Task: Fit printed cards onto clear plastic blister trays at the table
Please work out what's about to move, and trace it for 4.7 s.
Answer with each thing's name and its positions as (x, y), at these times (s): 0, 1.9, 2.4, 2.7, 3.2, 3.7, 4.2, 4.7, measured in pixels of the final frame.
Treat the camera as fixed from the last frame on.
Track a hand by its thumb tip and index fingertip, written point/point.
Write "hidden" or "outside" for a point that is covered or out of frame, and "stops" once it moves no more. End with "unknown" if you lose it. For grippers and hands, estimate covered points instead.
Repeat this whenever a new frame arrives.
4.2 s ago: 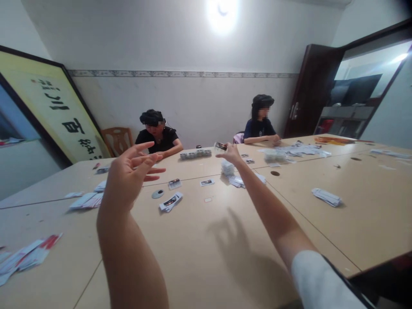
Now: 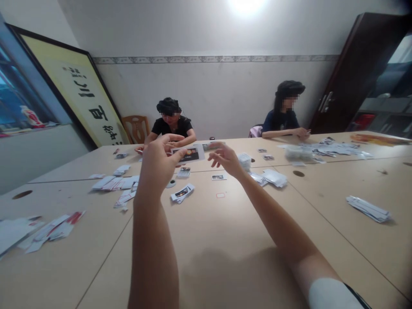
black printed sticker card: (189, 154) (192, 153) (194, 153) (192, 153) (184, 153) (190, 156) (200, 159) (221, 143)
clear plastic blister case: (245, 158) (245, 158) (245, 158) (242, 158) (244, 150) (218, 169) (224, 198) (224, 198)
left hand: (188, 150)/(184, 139) (185, 150)/(183, 139) (187, 150)/(183, 138) (185, 150)/(182, 137) (181, 151)/(178, 143) (189, 152)/(184, 151) (198, 156)/(192, 150) (212, 147)/(206, 140)
right hand: (207, 157)/(208, 148) (219, 180)/(220, 176) (226, 167)/(228, 164) (241, 162)/(244, 155) (244, 147)/(244, 145) (213, 167)/(214, 167) (214, 154)/(214, 164) (226, 147)/(226, 156)

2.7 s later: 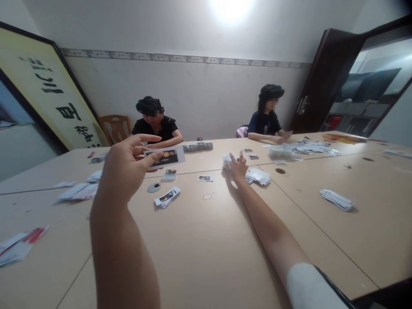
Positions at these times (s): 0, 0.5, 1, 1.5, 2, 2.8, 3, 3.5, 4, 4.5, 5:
black printed sticker card: (167, 156) (162, 156) (168, 159) (177, 163) (197, 152) (204, 149) (204, 149) (198, 146) (201, 146) (204, 152) (199, 148)
clear plastic blister case: (229, 159) (230, 151) (202, 171) (206, 201) stops
left hand: (165, 153)/(162, 139) (161, 154)/(158, 145) (169, 155)/(164, 153) (179, 159)/(172, 153) (193, 149)/(187, 142) (208, 155)/(206, 158) (207, 156)/(205, 157) (205, 157)/(199, 159) (202, 154)/(203, 154) (201, 156)/(205, 159) (194, 151)/(196, 156)
right hand: (228, 162)/(230, 156) (229, 147)/(230, 146) (199, 169)/(200, 169) (198, 156)/(199, 167) (206, 149)/(207, 159) (204, 153)/(206, 161) (204, 152)/(205, 163) (204, 154)/(206, 164) (204, 155)/(203, 163) (202, 157)/(203, 167) (204, 156)/(205, 164)

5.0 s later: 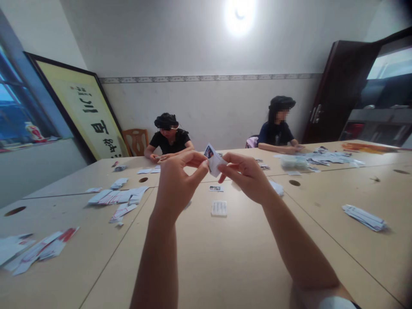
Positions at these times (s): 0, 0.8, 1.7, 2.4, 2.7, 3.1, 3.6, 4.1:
black printed sticker card: (213, 160) (212, 158) (218, 158) (221, 162) (222, 164) (220, 165) (207, 166) (192, 167)
left hand: (208, 162)/(210, 166) (211, 164)/(211, 169) (218, 163)/(214, 169) (220, 166)/(216, 177) (221, 168)/(216, 178) (215, 170)/(211, 180) (199, 171)/(195, 180) (179, 171)/(175, 181)
right hand: (217, 166)/(218, 173) (221, 168)/(223, 174) (215, 171)/(213, 171) (220, 175)/(215, 175) stops

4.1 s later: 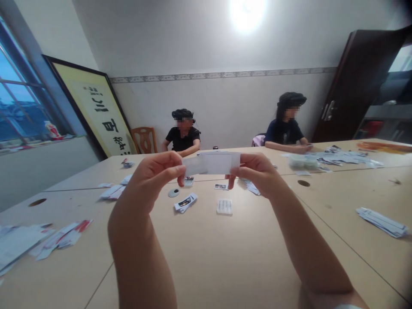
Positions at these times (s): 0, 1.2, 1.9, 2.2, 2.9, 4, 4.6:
black printed sticker card: (198, 164) (190, 177) (212, 177) (212, 174) (176, 148) (195, 149) (220, 162)
white sticker backing paper: (227, 163) (203, 196) (221, 197) (228, 198) (241, 166) hidden hidden
left hand: (186, 167)/(182, 178) (189, 173)/(189, 176) (212, 174)/(207, 180) (206, 172)/(202, 177) (175, 153)/(172, 154) (194, 151)/(192, 146) (228, 170)/(221, 165)
right hand: (229, 173)/(226, 175) (233, 205)/(215, 183) (218, 206)/(210, 174) (219, 201)/(213, 171) (240, 164)/(243, 160) (269, 160)/(272, 157) (219, 161)/(222, 160)

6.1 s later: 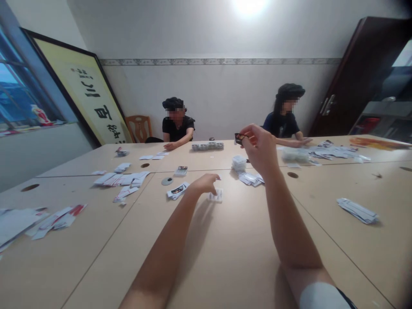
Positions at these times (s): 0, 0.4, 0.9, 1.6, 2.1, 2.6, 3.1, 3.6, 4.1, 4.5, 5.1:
black printed sticker card: (240, 138) (276, 99) (257, 103) (244, 118) (242, 120) (242, 116) (238, 117) (223, 122) (230, 127) (240, 123) (240, 119)
clear plastic blister case: (216, 196) (218, 193) (227, 159) (221, 145) (217, 142) (218, 140) (213, 143) (211, 148) (213, 149) (224, 142) (219, 153)
left hand: (221, 188)/(221, 181) (221, 194)/(221, 188) (227, 172)/(228, 150) (225, 156)/(228, 141) (217, 151)/(222, 142) (214, 147)/(220, 139) (213, 144)/(218, 139) (186, 129)/(191, 130) (226, 158)/(221, 144) (224, 152)/(227, 140) (216, 150)/(213, 134)
right hand: (243, 138)/(239, 138) (264, 128)/(281, 94) (235, 133)/(260, 104) (226, 138)/(250, 117) (220, 140)/(245, 120) (218, 142)/(245, 117) (223, 142)/(241, 120) (227, 144)/(225, 126) (224, 140)/(232, 129) (230, 141)/(241, 126) (231, 143)/(243, 119)

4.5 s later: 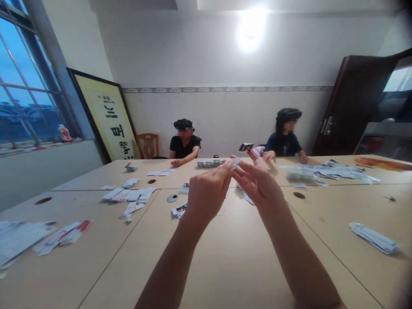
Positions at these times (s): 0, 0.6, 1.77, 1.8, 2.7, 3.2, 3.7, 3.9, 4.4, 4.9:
black printed sticker card: (246, 147) (246, 144) (255, 151) (254, 152) (240, 173) (241, 172) (239, 172) (239, 172) (239, 174) (240, 179)
clear plastic blister case: (234, 166) (231, 174) (224, 181) (223, 181) (218, 173) (226, 179) (230, 182) (230, 182) (229, 181) (233, 182)
left hand: (233, 172)/(234, 161) (225, 171)/(222, 155) (229, 178)/(224, 177) (228, 177)/(223, 176) (227, 171)/(215, 159) (230, 174)/(225, 165) (232, 177)/(227, 167) (232, 176)/(228, 168) (232, 179)/(224, 168) (232, 174)/(228, 170)
right hand: (238, 163)/(247, 148) (239, 165)/(249, 143) (254, 158)/(258, 147) (256, 158)/(258, 149) (233, 171)/(241, 172) (234, 169)/(242, 171) (232, 171)/(241, 171) (233, 170)/(242, 172) (233, 173)/(242, 173) (233, 177)/(239, 179)

